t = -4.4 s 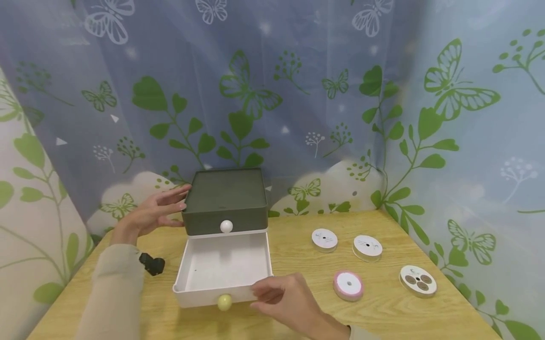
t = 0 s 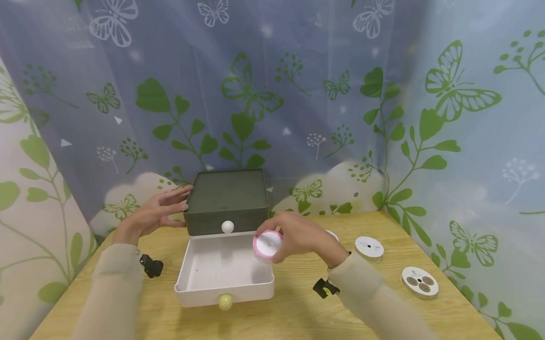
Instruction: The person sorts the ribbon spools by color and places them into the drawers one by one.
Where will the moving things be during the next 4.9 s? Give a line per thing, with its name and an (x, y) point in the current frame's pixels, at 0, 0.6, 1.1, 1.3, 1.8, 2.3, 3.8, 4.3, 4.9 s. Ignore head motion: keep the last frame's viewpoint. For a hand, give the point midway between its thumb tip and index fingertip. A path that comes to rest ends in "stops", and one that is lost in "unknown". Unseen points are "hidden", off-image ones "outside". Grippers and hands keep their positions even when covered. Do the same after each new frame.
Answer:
pink ribbon spool: (268, 245) (246, 246) (232, 250) (226, 254) (213, 259) (208, 261) (212, 270) (216, 267) (216, 267)
right hand: (266, 247) (245, 248) (233, 255) (227, 257) (216, 262) (213, 262) (217, 271) (210, 264) (218, 272)

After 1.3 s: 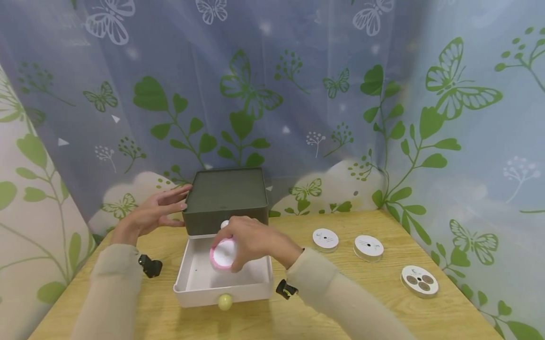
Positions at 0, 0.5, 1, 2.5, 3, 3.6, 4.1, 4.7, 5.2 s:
pink ribbon spool: (225, 254) (212, 259) (208, 262) (211, 270) (215, 268) stops
right hand: (226, 257) (216, 261) (212, 262) (216, 271) (209, 263) (217, 272) (225, 300) (231, 305) (233, 299)

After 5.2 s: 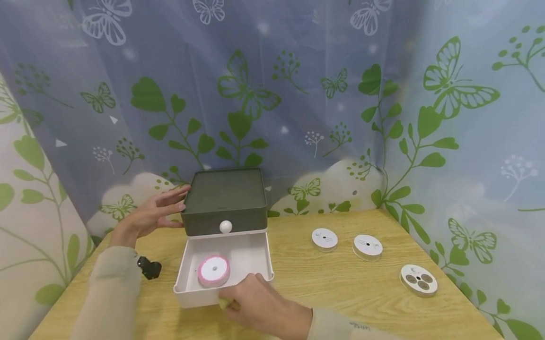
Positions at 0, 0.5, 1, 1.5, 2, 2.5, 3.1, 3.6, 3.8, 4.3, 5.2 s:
white drawer with yellow-green knob: (225, 273) (228, 265) (226, 256) (223, 248) (224, 244) stops
right hand: (232, 300) (236, 284) (233, 264) (231, 251) (229, 245) (228, 244) (236, 247) (235, 257) (233, 259) (232, 260) (231, 267)

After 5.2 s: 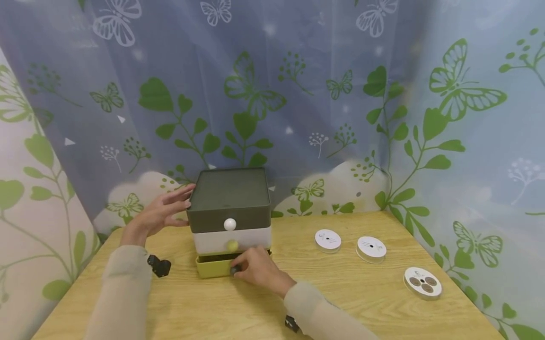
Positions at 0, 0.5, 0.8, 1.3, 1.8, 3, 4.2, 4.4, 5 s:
yellow-green drawer with dark knob: (227, 265) (228, 269) (228, 270) (229, 273) (229, 277) (230, 287) (231, 292) stops
right hand: (234, 266) (235, 273) (235, 276) (235, 282) (235, 291) (232, 315) (231, 325) (242, 313) (285, 258)

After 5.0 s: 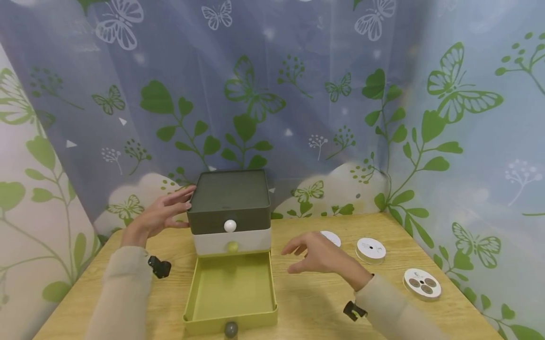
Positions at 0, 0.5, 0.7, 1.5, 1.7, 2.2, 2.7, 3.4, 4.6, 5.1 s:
white ribbon spool: (330, 239) (330, 239) (330, 239) (325, 242) (325, 244) (321, 245) (315, 246) (298, 254) (253, 275) (236, 281)
right hand: (284, 259) (305, 240) (311, 239) (315, 242) (315, 244) (313, 244) (307, 247) (294, 256) (252, 278) (236, 284)

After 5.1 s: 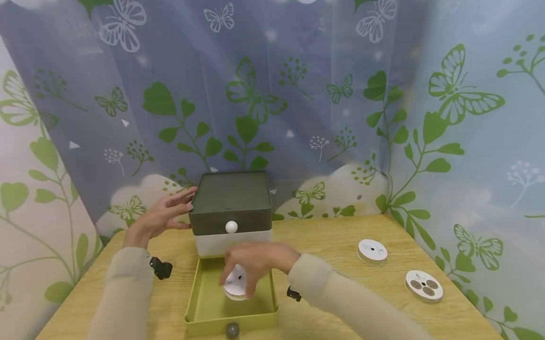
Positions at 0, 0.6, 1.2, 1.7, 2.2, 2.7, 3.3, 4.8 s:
white ribbon spool: (238, 282) (220, 286) (217, 288) (216, 286) (216, 286) (216, 284) stops
right hand: (238, 285) (221, 288) (216, 290) (215, 288) (216, 288) (216, 286) (213, 284) (325, 236)

